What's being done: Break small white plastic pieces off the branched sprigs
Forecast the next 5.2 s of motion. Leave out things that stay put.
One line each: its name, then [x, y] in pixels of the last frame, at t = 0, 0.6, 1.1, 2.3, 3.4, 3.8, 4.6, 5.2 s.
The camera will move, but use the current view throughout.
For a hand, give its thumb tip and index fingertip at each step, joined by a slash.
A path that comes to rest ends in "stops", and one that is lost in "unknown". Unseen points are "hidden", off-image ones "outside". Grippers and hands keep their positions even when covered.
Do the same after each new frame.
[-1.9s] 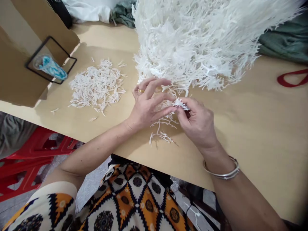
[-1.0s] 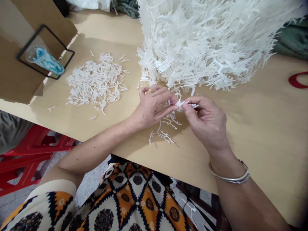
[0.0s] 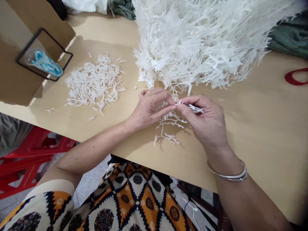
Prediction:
white branched plastic sprig: [184, 106] [185, 108] [179, 104] [178, 102] [178, 106] [177, 108] [182, 106] [184, 108]
left hand: [178, 106]/[173, 107] [143, 75]/[138, 68] [180, 107]/[176, 107] [175, 100]/[167, 101] [178, 105]/[169, 103] [178, 108]/[172, 108] [170, 92]/[166, 91] [188, 118]/[185, 104]
right hand: [177, 106]/[178, 105] [193, 97]/[192, 94] [174, 111]/[173, 107] [173, 111]/[179, 97] [178, 107]/[175, 105] [180, 109]/[175, 107] [186, 102]/[186, 97] [180, 109]/[192, 103]

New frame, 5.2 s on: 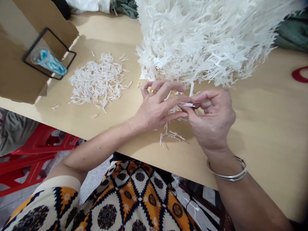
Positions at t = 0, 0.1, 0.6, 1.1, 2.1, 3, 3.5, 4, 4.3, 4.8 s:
white branched plastic sprig: [187, 105] [186, 107] [179, 104] [189, 104] [178, 109] [197, 99] [206, 90] [177, 97] [179, 99] [176, 104]
left hand: [190, 115]/[187, 101] [188, 113]/[183, 102] [180, 98]/[175, 100] [127, 65]/[126, 70] [180, 106]/[175, 105] [168, 95]/[168, 88] [188, 120]/[182, 101] [176, 96]/[167, 99] [178, 103]/[172, 103] [184, 110]/[171, 104]
right hand: [182, 106]/[194, 100] [181, 108]/[192, 101] [178, 106]/[180, 102] [195, 98]/[193, 94] [180, 104]/[180, 106] [213, 88]/[221, 90] [222, 89]/[218, 93] [193, 98]/[200, 91] [176, 103]/[178, 100] [169, 110]/[179, 102]

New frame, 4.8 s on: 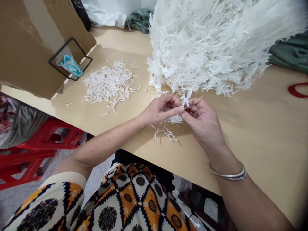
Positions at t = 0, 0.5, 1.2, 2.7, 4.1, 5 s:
white branched plastic sprig: [182, 108] [188, 110] [185, 108] [185, 104] [192, 107] [188, 106]
left hand: [189, 112]/[177, 107] [181, 104]/[176, 106] [186, 107]/[178, 109] [186, 108]/[177, 105] [120, 69]/[111, 67] [186, 109]/[180, 108]
right hand: [175, 112]/[184, 106] [184, 104]/[188, 104] [179, 111]/[185, 109] [180, 104]/[185, 106] [195, 100]/[197, 101] [190, 103]/[193, 101]

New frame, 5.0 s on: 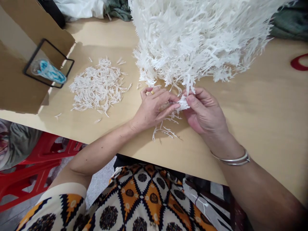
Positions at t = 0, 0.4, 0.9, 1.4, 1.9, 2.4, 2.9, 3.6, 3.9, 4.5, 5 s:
white branched plastic sprig: [184, 101] [184, 99] [180, 102] [177, 99] [189, 99] [182, 98] [176, 103] [175, 103] [175, 105] [185, 98] [184, 100]
left hand: [182, 105]/[176, 103] [173, 101]/[170, 97] [175, 103]/[169, 102] [176, 106]/[167, 108] [148, 81]/[144, 82] [177, 102]/[175, 96] [176, 102]/[171, 103] [176, 106]/[169, 106] [173, 109]/[170, 111] [168, 94]/[160, 96] [118, 73]/[105, 63]
right hand: [186, 99]/[189, 95] [192, 93]/[191, 94] [177, 104]/[186, 98] [173, 102]/[178, 98] [189, 95]/[197, 89] [180, 102]/[183, 98] [175, 105]/[183, 101] [171, 109]/[176, 103] [171, 107]/[176, 103] [186, 98]/[194, 93] [184, 98]/[191, 95]

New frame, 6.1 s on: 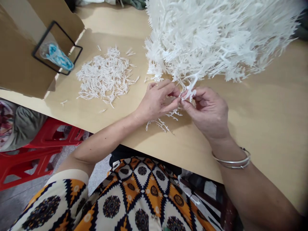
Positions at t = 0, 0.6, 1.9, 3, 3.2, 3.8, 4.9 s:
white branched plastic sprig: [185, 96] [184, 97] [187, 95] [189, 98] [196, 96] [191, 96] [190, 97]
left hand: [180, 99]/[177, 98] [174, 100]/[174, 101] [173, 82]/[174, 69] [185, 100]/[176, 106] [193, 111]/[186, 113] [152, 68]/[144, 50] [186, 98]/[180, 100]
right hand: [177, 103]/[186, 100] [180, 105]/[184, 100] [187, 98]/[197, 92] [179, 101]/[185, 98] [189, 94]/[195, 94] [189, 100]/[196, 89] [179, 104]/[186, 98]

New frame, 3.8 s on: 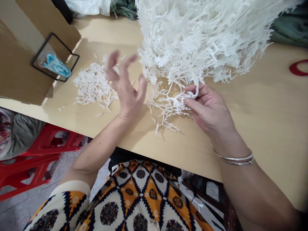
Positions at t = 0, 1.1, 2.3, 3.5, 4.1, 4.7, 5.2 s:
white branched plastic sprig: [183, 98] [182, 99] [192, 97] [193, 97] [189, 91] [183, 93] [185, 97]
left hand: [144, 74]/[136, 58] [178, 100]/[173, 102] [113, 61]/[107, 70] [186, 118]/[178, 120] [168, 86]/[160, 85] [181, 100]/[175, 99] [182, 103]/[173, 106]
right hand: [182, 102]/[187, 91] [172, 106]/[179, 100] [196, 89]/[205, 91] [190, 90]/[197, 94] [190, 95]/[194, 84] [184, 97]/[189, 91] [180, 98]/[187, 100]

